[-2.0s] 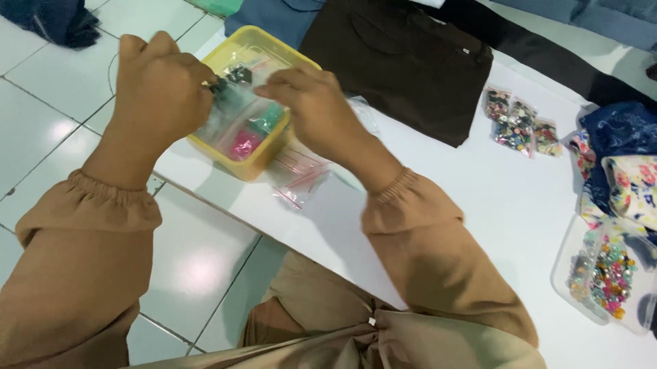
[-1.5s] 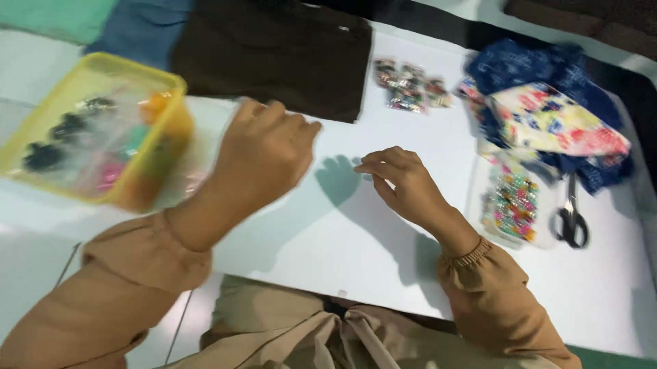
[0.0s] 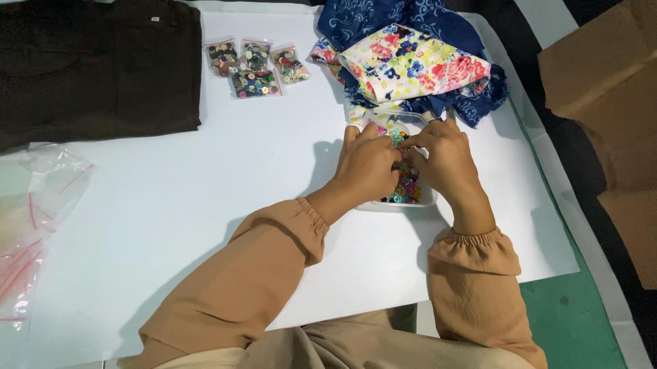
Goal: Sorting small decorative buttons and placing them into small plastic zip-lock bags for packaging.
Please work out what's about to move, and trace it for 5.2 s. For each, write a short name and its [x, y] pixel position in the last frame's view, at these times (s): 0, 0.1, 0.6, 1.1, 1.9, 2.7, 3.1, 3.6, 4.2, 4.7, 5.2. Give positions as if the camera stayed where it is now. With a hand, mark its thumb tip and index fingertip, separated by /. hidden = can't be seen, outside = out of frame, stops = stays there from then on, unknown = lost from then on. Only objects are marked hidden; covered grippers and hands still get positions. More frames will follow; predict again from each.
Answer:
pink button: hidden hidden hidden hidden hidden [266, 182] [250, 161] stops
left hand: [393, 171]/[395, 164] [394, 170]/[394, 162] [388, 166]/[390, 165] [394, 168]/[396, 167] [388, 147]/[393, 139] [245, 167]/[247, 162] [237, 164]/[239, 159] [227, 154]/[235, 145] [362, 186]/[368, 183] [389, 143]/[392, 143] [389, 142]/[389, 142]
right hand: [413, 152]/[406, 145] [411, 160]/[407, 148] [409, 156]/[404, 149] [411, 161]/[406, 153] [404, 154]/[400, 147] [269, 181]/[269, 177] [254, 161]/[257, 155] [261, 156]/[256, 151] [415, 140]/[410, 131] [414, 162]/[416, 157] [412, 160]/[413, 154]

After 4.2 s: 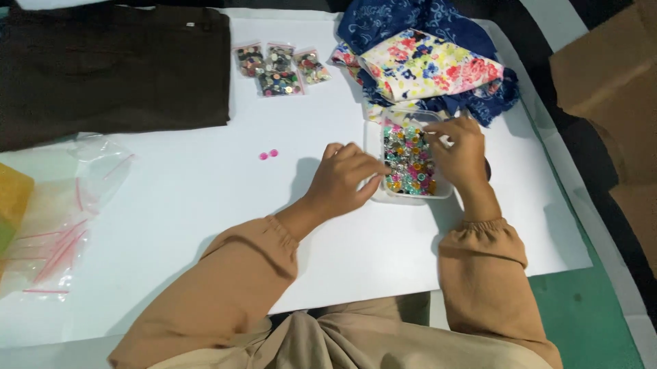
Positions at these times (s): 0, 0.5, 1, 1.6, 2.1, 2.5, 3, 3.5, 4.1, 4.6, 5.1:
pink button: hidden hidden hidden hidden hidden [340, 158] [263, 163] stops
left hand: [380, 176]/[386, 173] [404, 139]/[408, 139] [404, 138]/[404, 138] [411, 144]/[417, 142] [413, 143]/[418, 134] [338, 161]/[339, 156] [264, 170]/[260, 163] [262, 164]/[259, 155] [333, 175]/[336, 167] [389, 171]/[392, 174] [390, 169]/[395, 168]
right hand: [430, 136]/[425, 127] [428, 157]/[430, 152] [426, 155]/[427, 150] [428, 154]/[429, 148] [429, 143]/[432, 138] [399, 137]/[399, 134] [288, 162]/[284, 158] [282, 160]/[273, 144] [398, 144]/[390, 134] [424, 175]/[424, 167] [420, 180]/[419, 169]

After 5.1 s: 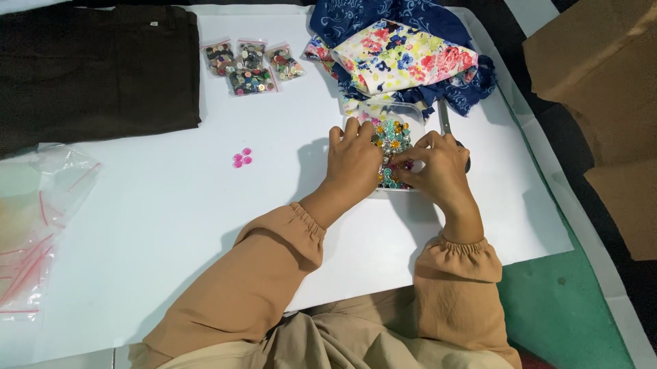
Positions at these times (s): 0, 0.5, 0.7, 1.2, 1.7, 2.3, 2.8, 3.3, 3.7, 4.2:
pink button: hidden hidden hidden [277, 158] [237, 172] stops
left hand: [367, 165]/[372, 164] [368, 165]/[373, 165] [373, 164]/[375, 162] [273, 162]/[269, 160] [232, 176]/[229, 174] [229, 173]/[228, 168] [259, 172]/[263, 165] [377, 160]/[378, 158] [379, 154]/[380, 153] [378, 156]/[383, 155]
right hand: [398, 174]/[397, 163] [398, 174]/[396, 163] [397, 166]/[398, 159] [366, 144]/[364, 143] [250, 169]/[250, 164] [251, 168]/[247, 162] [337, 139]/[331, 132] [397, 158]/[394, 154] [397, 165]/[394, 158] [396, 165]/[394, 156]

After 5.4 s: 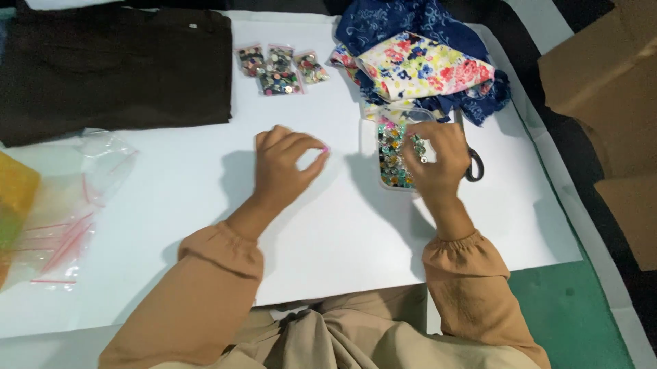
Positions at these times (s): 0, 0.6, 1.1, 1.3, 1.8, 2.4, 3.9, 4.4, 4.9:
small clear zip-lock bag: hidden hidden hidden hidden hidden [45, 252] [57, 230] [92, 198] [231, 140]
pink button: [325, 150] [266, 166] stops
left hand: [324, 153]/[323, 150] [259, 169]/[260, 166] [259, 171]/[261, 165] [253, 166]/[257, 158] [219, 146]/[219, 131] [50, 258]/[35, 235] [64, 241]/[57, 234] [103, 194]/[96, 191] [230, 136]/[232, 136]
right hand: [410, 133]/[405, 130] [275, 164]/[273, 159] [275, 169]/[269, 158] [280, 161]/[276, 151] [273, 153]/[262, 141] [103, 227]/[82, 222] [79, 224]/[50, 220] [108, 190]/[85, 182] [235, 139]/[235, 136]

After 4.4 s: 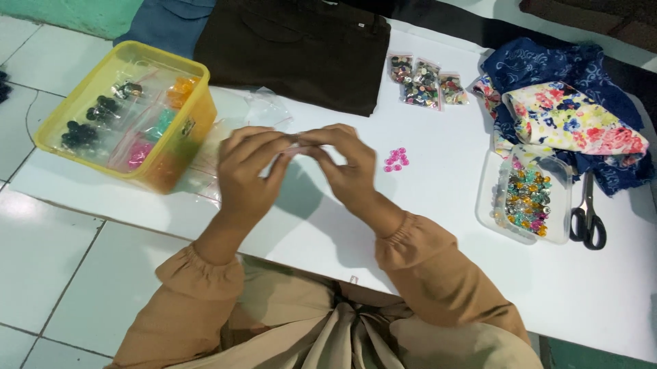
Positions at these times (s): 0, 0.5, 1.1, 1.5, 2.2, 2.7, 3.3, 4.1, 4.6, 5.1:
small clear zip-lock bag: [296, 149] [404, 136] [403, 143] [399, 151] [388, 142] [389, 143] stops
left hand: [292, 147]/[293, 143] [394, 131]/[397, 132] [394, 141]/[394, 142] [397, 156]/[413, 133] [399, 149]/[397, 118] [399, 151]/[398, 120] [406, 161]/[403, 126] [408, 154]/[397, 114] [407, 154]/[396, 113] [403, 156]/[402, 116]
right hand: [304, 146]/[300, 134] [407, 136]/[411, 133] [406, 142]/[403, 139] [401, 150]/[398, 142] [409, 161]/[414, 145] [403, 162]/[408, 146] [410, 136]/[423, 118] [408, 157]/[404, 138] [406, 158]/[399, 147] [406, 143]/[409, 126]

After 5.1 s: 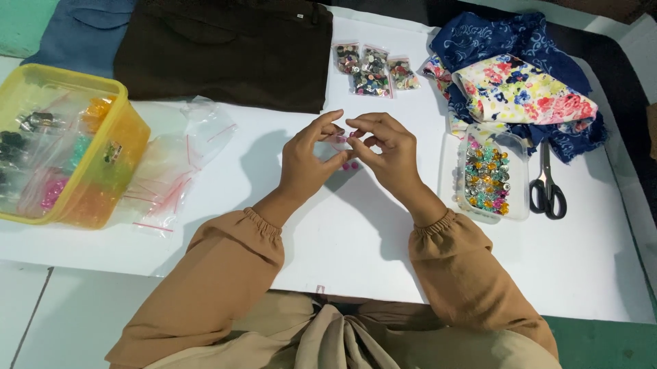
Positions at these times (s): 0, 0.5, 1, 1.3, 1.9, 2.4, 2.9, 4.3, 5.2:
small clear zip-lock bag: [333, 147] [329, 144] [328, 143] [328, 143] [330, 149] [324, 143] [323, 145] [333, 148] [301, 150]
left hand: [351, 152]/[341, 111] [354, 149]/[335, 108] [353, 149]/[334, 109] [352, 148]/[334, 108] [351, 153]/[339, 112] [350, 146]/[330, 105] [352, 147]/[331, 108] [352, 153]/[347, 112] [309, 149]/[302, 131]
right hand: [349, 139]/[349, 121] [359, 145]/[354, 127] [355, 161]/[350, 145] [355, 160]/[350, 147] [350, 135]/[354, 113] [342, 164]/[350, 130] [348, 164]/[347, 146] [353, 138]/[381, 94] [311, 123]/[328, 89]

